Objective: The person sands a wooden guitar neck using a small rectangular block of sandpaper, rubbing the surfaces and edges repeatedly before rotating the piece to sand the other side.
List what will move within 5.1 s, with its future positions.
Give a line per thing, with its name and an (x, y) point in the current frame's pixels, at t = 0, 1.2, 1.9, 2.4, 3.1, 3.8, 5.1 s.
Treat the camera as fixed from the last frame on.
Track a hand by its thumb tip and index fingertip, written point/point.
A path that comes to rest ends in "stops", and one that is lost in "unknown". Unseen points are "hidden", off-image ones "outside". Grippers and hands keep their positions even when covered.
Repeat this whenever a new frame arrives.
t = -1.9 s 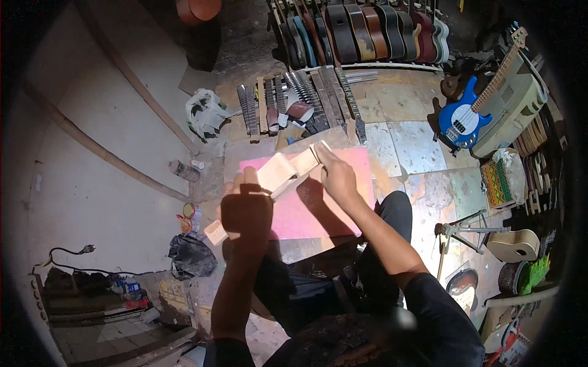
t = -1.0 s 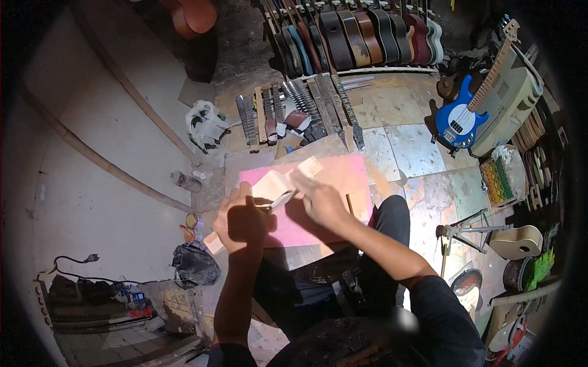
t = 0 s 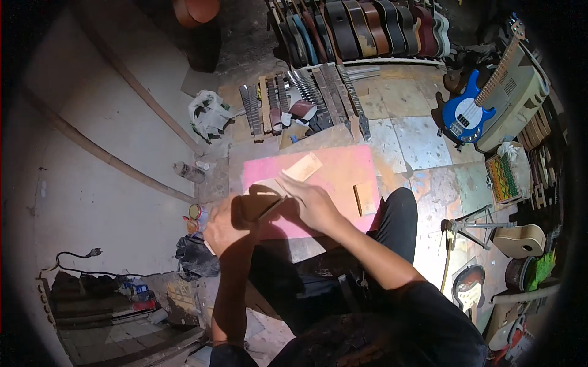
unfinished wooden guitar piece: (264, 198) (266, 152) (278, 142) (281, 140) (283, 145) (290, 147) (297, 177)
small rectangular sanding block: (280, 182) (308, 143) hidden hidden hidden hidden hidden
left hand: (252, 208)/(240, 207) (248, 144)/(222, 128) (252, 118)/(241, 116) (257, 117)/(243, 115) (269, 123)/(253, 122) (274, 134)/(269, 129) (282, 193)/(273, 189)
right hand: (299, 195)/(280, 173) (293, 150)/(296, 138) (304, 142)/(311, 135) (307, 143)/(312, 136) (316, 144)/(321, 140) (324, 150)/(328, 145) (337, 185)/(336, 177)

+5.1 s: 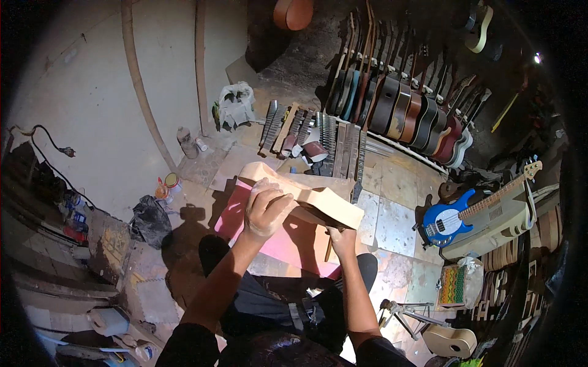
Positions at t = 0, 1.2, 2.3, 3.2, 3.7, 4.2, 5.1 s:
unfinished wooden guitar piece: (303, 199) (297, 187) (287, 198) (300, 201) (286, 201) (283, 198) (315, 206)
small rectangular sanding block: hidden hidden hidden (331, 191) (331, 200) (333, 199) (322, 210)
left hand: (291, 204)/(291, 196) (284, 173)/(276, 164) (275, 199)/(272, 180) (306, 212)/(294, 185) (268, 219)/(254, 194) (245, 215)/(228, 193) (294, 215)/(289, 194)
right hand: (326, 224)/(328, 217) (311, 212)/(320, 203) (307, 219)/(316, 198) (334, 220)/(335, 189) (320, 212)/(320, 203) (340, 193)/(331, 189) (322, 229)/(319, 208)

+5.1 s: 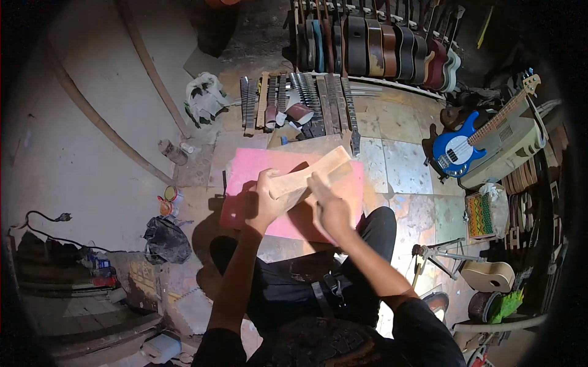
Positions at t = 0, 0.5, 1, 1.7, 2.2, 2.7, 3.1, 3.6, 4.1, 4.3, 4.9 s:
unfinished wooden guitar piece: (308, 177) (313, 184) (313, 179) (294, 169) (295, 168) (291, 168) (298, 168) (306, 173) (309, 179) (310, 179) (313, 183)
small rectangular sanding block: (316, 180) (289, 199) (290, 191) (302, 170) (293, 175) (261, 181) (290, 172) (300, 179) (292, 180) (281, 193) (284, 190)
left hand: (288, 194)/(275, 173) (290, 195)/(281, 183) (286, 192)/(277, 179) (265, 194)/(266, 167) (260, 204)/(260, 179) (258, 205)/(258, 179) (267, 200)/(265, 175) (273, 201)/(268, 177) (286, 197)/(275, 182) (287, 196)/(278, 184) (286, 197)/(278, 188)
right hand: (322, 200)/(312, 178) (303, 217)/(292, 196) (292, 218)/(286, 191) (283, 188)/(295, 165) (281, 192)/(287, 172) (263, 206)/(260, 182) (293, 191)/(289, 168) (307, 192)/(301, 170) (299, 200)/(289, 177) (294, 213)/(284, 190) (295, 212)/(283, 189)

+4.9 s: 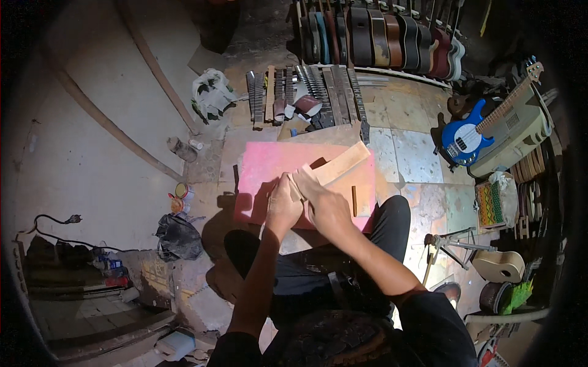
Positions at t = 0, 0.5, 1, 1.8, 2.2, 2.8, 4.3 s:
unfinished wooden guitar piece: (328, 172) (330, 176) (330, 175) (328, 176) (331, 192) (333, 200) (334, 185)
small rectangular sanding block: (300, 179) (304, 189) (304, 186) (305, 183) (325, 186) (335, 189) (310, 193)
left hand: (301, 187)/(293, 179) (301, 191)/(296, 182) (299, 190)/(295, 183) (296, 192)/(293, 183) (310, 210)/(298, 190) (319, 217)/(301, 192) (306, 202)/(295, 194)
right hand: (312, 201)/(299, 179) (314, 212)/(303, 189) (311, 214)/(300, 189) (314, 201)/(302, 181) (337, 200)/(318, 187) (348, 202)/(333, 186) (316, 217)/(305, 192)

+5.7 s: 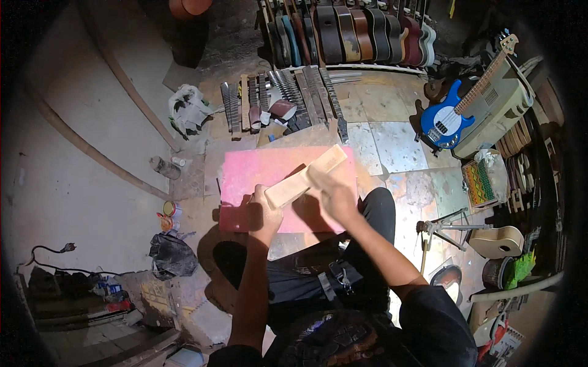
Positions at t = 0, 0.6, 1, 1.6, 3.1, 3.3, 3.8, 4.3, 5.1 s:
small rectangular sanding block: (312, 173) (327, 164) (321, 168) (311, 179) (300, 180) (300, 178) (301, 177) (294, 182) (271, 191)
right hand: (327, 187)/(315, 168) (339, 187)/(325, 165) (331, 195)/(317, 173) (323, 202)/(310, 180) (315, 201)/(302, 178) (308, 201)/(297, 177) (312, 196)/(301, 174) (304, 205)/(292, 182) (285, 215)/(273, 189)

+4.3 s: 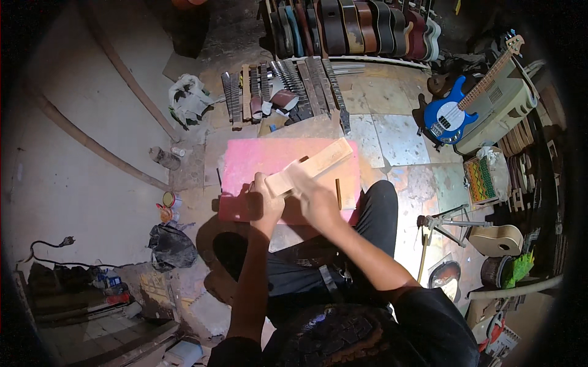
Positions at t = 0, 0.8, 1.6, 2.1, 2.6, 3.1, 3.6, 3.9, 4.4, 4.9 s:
unfinished wooden guitar piece: (309, 169) (304, 168) (302, 165) (302, 167) (303, 164) (301, 166) (304, 165) (301, 163) (299, 165) (297, 161)
small rectangular sanding block: (295, 172) (272, 182) (287, 178) (293, 169) (285, 168) (262, 184) (299, 163) (286, 169) (304, 156) (332, 125)
left hand: (277, 186)/(268, 181) (276, 183)/(264, 178) (260, 190)/(257, 179) (265, 190)/(259, 182) (267, 189)/(260, 180) (267, 187)/(258, 180) (274, 182)/(262, 176) (267, 180)/(257, 173) (263, 181)/(257, 173) (279, 170)/(259, 160)
right hand: (306, 197)/(294, 173) (287, 207)/(274, 180) (295, 203)/(282, 176) (300, 192)/(288, 168) (294, 190)/(280, 166) (276, 208)/(260, 186) (307, 183)/(292, 162) (296, 189)/(280, 165) (319, 176)/(304, 152) (335, 140)/(332, 122)

